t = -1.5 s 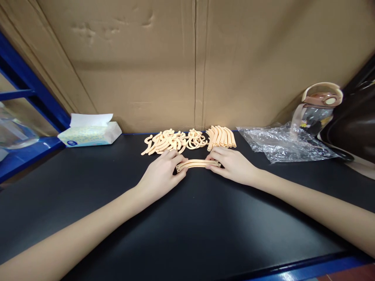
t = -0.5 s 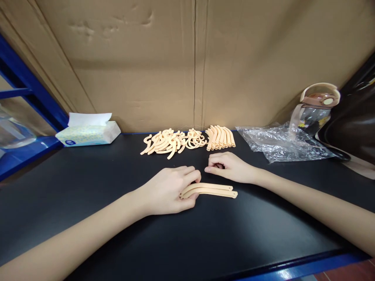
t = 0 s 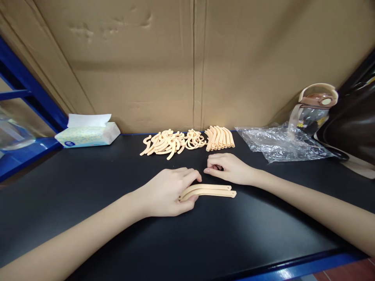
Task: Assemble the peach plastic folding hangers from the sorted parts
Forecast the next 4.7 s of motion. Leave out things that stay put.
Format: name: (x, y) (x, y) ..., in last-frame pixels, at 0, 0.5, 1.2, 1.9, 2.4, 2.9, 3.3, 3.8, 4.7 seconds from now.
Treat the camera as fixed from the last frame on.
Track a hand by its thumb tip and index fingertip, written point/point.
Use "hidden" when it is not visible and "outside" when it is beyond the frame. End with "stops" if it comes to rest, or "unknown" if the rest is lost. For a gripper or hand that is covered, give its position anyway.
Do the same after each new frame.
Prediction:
peach C-shaped hanger hook: hidden hidden hidden (198, 140) (197, 145) (192, 165) (190, 171) (191, 174) (186, 176)
left hand: (194, 197)/(200, 187) (187, 168)/(188, 173) (183, 170)/(180, 173) (183, 170)/(180, 174) (183, 171)/(179, 174) (186, 168)/(183, 168) (187, 166)/(189, 160) (196, 177)/(191, 162) (193, 179)/(190, 167)
right hand: (205, 171)/(215, 173) (205, 171)/(215, 174) (207, 135)/(211, 139) (195, 133)/(196, 136) (196, 146)/(200, 148) (193, 173)/(200, 171) (192, 179)/(197, 176) (199, 154)/(201, 165) (198, 157)/(200, 168)

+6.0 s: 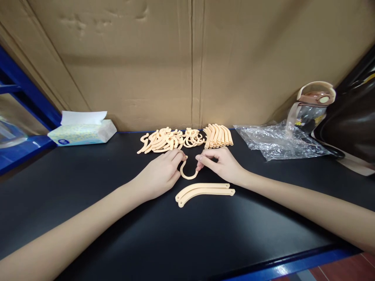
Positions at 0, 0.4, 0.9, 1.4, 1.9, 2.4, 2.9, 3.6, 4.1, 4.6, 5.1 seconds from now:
peach hanger link with hooked end: hidden hidden hidden hidden (171, 151) (172, 150) (192, 156) (191, 154) (196, 160) (202, 158) (203, 159)
left hand: (176, 169)/(185, 164) (176, 169)/(186, 164) (179, 167)/(184, 164) (172, 165)/(181, 162) (169, 158)/(165, 159) (167, 157)/(165, 161) (183, 166)/(181, 167) (185, 165)/(181, 168) (189, 170)/(188, 172) (189, 169)/(191, 167) (180, 158)/(181, 155)
right hand: (197, 158)/(199, 171) (196, 158)/(199, 170) (198, 156)/(201, 168) (196, 157)/(201, 168) (196, 159)/(200, 170) (195, 159)/(200, 171) (196, 158)/(195, 160) (199, 155)/(190, 149) (197, 157)/(195, 155) (209, 150)/(205, 152) (207, 153)/(210, 157)

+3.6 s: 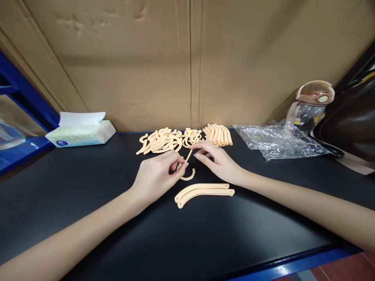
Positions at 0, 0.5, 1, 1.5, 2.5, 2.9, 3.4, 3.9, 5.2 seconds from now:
peach hanger link with hooked end: (190, 154) (195, 160) (201, 158) stops
left hand: (184, 165)/(180, 168) (189, 170)/(187, 172) (188, 169)/(190, 167) (179, 158)/(180, 155) (171, 155)/(165, 142) stops
right hand: (198, 155)/(189, 149) (196, 157)/(194, 155) (208, 149)/(204, 152) (207, 153)/(209, 156) (208, 155)/(207, 157) (198, 157)/(205, 159) (204, 155)/(204, 159) (198, 157)/(205, 158) (198, 157)/(204, 158)

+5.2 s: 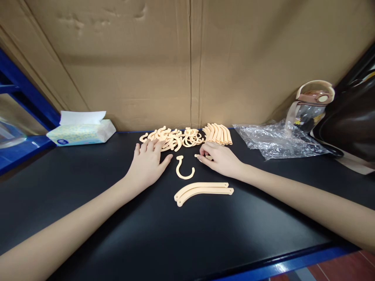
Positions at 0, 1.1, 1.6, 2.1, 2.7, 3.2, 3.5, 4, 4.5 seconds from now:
peach hanger link with hooked end: hidden hidden hidden hidden hidden (163, 141) (165, 139) (169, 131) (193, 158)
left hand: (169, 154)/(164, 142) (170, 154)/(163, 141) (169, 155)/(163, 141) (170, 154)/(166, 142) (170, 154)/(163, 141) (170, 155)/(165, 142) (171, 155)/(167, 143) (173, 149)/(176, 136) (197, 173)/(203, 155)
right hand: (198, 156)/(204, 158) (198, 156)/(203, 157) (198, 156)/(203, 158) (198, 157)/(203, 158) (198, 156)/(203, 158) (198, 157)/(204, 158) (198, 156)/(203, 158) (202, 151)/(202, 151) (197, 164)/(187, 142)

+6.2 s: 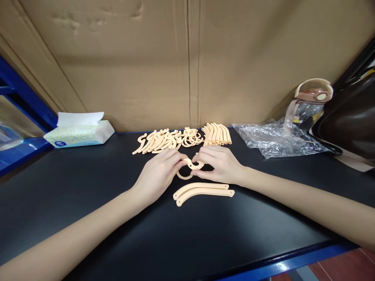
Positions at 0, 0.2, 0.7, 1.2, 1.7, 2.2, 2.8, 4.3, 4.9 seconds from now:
peach hanger link with hooked end: (196, 165) (197, 164) (201, 156) (201, 155) (201, 156) (203, 159) (203, 159) (208, 161) (205, 161)
left hand: (186, 162)/(187, 166) (186, 161)/(188, 160) (187, 163)/(188, 157) (188, 163)/(188, 156) (188, 163)/(188, 156) (188, 163)/(188, 156) (188, 172)/(190, 167) (187, 169)/(190, 166) (186, 169)/(189, 166)
right hand: (193, 171)/(195, 165) (194, 166)/(198, 166) (202, 157)/(204, 156) (203, 157)/(205, 156) (201, 158)/(205, 158) (206, 147)/(205, 147) (206, 151)/(204, 153) (203, 161)/(208, 159) (201, 164)/(207, 159)

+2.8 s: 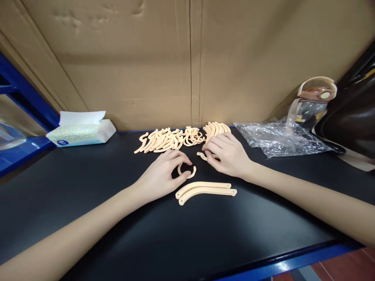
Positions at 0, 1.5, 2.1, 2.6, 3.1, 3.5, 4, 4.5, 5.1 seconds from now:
right hand: (208, 150)/(206, 152) (206, 160)/(210, 158) (203, 163)/(209, 158) (207, 161)/(210, 158) (213, 160)/(209, 158) (216, 155)/(210, 155) (216, 155)/(210, 158) (209, 161)/(207, 157) (208, 161)/(203, 158)

